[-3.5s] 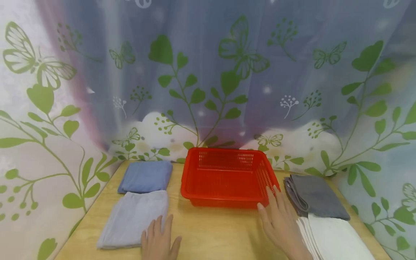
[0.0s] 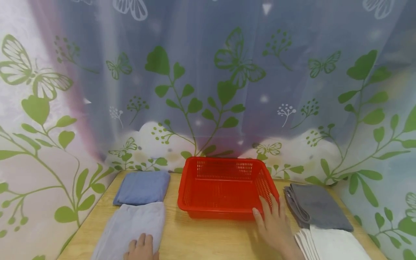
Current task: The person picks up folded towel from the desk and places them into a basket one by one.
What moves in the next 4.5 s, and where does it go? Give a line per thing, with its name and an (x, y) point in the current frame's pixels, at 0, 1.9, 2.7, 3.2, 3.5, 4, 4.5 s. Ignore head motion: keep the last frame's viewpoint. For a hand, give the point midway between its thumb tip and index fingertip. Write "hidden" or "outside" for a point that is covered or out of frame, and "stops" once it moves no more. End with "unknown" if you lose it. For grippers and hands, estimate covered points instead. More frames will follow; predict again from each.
light lavender-gray folded towel: (131, 230) hidden hidden hidden hidden (157, 244) (162, 245)
right hand: (255, 199) (255, 198) (256, 198) (260, 199) (262, 200) (263, 201) (268, 203)

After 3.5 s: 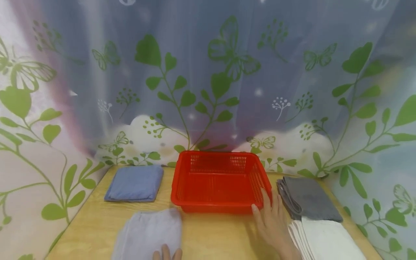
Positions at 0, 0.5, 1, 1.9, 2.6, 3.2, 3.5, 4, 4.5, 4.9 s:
light lavender-gray folded towel: hidden (150, 241) (155, 242) (164, 244) (183, 246) (194, 249) (199, 250) (207, 252) (210, 253) (214, 254)
right hand: (255, 194) (256, 195) (261, 197) (269, 211) (259, 217) (243, 222) (239, 225) (238, 229) (235, 237) (232, 234)

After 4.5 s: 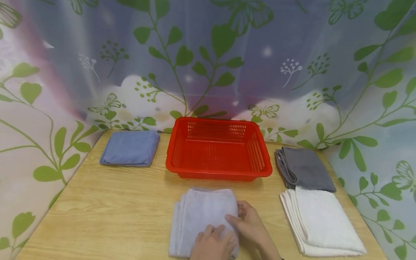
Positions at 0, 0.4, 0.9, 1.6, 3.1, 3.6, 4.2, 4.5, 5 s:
light lavender-gray folded towel: (205, 219) (208, 220) (210, 221) (222, 212) (217, 156) (219, 144) (219, 133) (219, 133) (219, 137)
left hand: (231, 233) (194, 207) (190, 203) (202, 200) (199, 145) (202, 135) (204, 126) stops
right hand: (229, 206) (226, 203) (224, 200) (231, 183) (234, 143) (235, 132) (237, 123) stops

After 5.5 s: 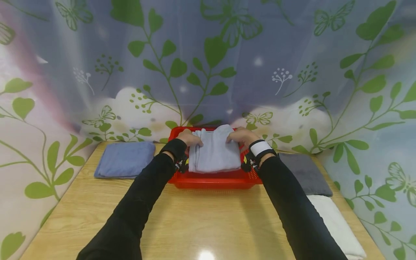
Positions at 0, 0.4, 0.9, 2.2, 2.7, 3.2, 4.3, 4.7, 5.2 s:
light lavender-gray folded towel: (214, 151) (213, 155) (215, 160) stops
left hand: (198, 139) (197, 143) (200, 149) (199, 143) (190, 128) (178, 138) (175, 143) stops
right hand: (229, 137) (228, 142) (228, 147) (228, 137) (218, 128) (225, 150) (246, 199) (253, 200) unknown

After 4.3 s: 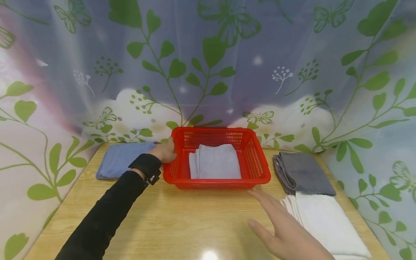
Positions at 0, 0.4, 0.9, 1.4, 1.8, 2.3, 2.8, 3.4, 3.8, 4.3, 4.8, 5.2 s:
white folded towel: (327, 225) (327, 225) (327, 225) (317, 226) (313, 225) (302, 229) (282, 231) (255, 231) (239, 229) (221, 227) (212, 228) (211, 228)

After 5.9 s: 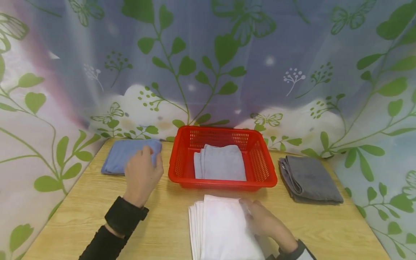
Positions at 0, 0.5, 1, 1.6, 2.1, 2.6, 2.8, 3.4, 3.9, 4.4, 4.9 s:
white folded towel: (222, 230) (222, 230) (224, 229) (223, 230) (222, 231) (222, 232) (223, 232) (224, 233) (226, 232) (229, 226) (232, 219)
left hand: (160, 154) (192, 201) (202, 207) (202, 204) (202, 205) (201, 208) (202, 209) (207, 213) (211, 217) (211, 210) (210, 198)
right hand: (242, 203) (243, 204) (243, 206) (244, 217) (240, 216) (238, 213) (238, 212) (238, 214) (238, 212) (244, 205) (251, 193)

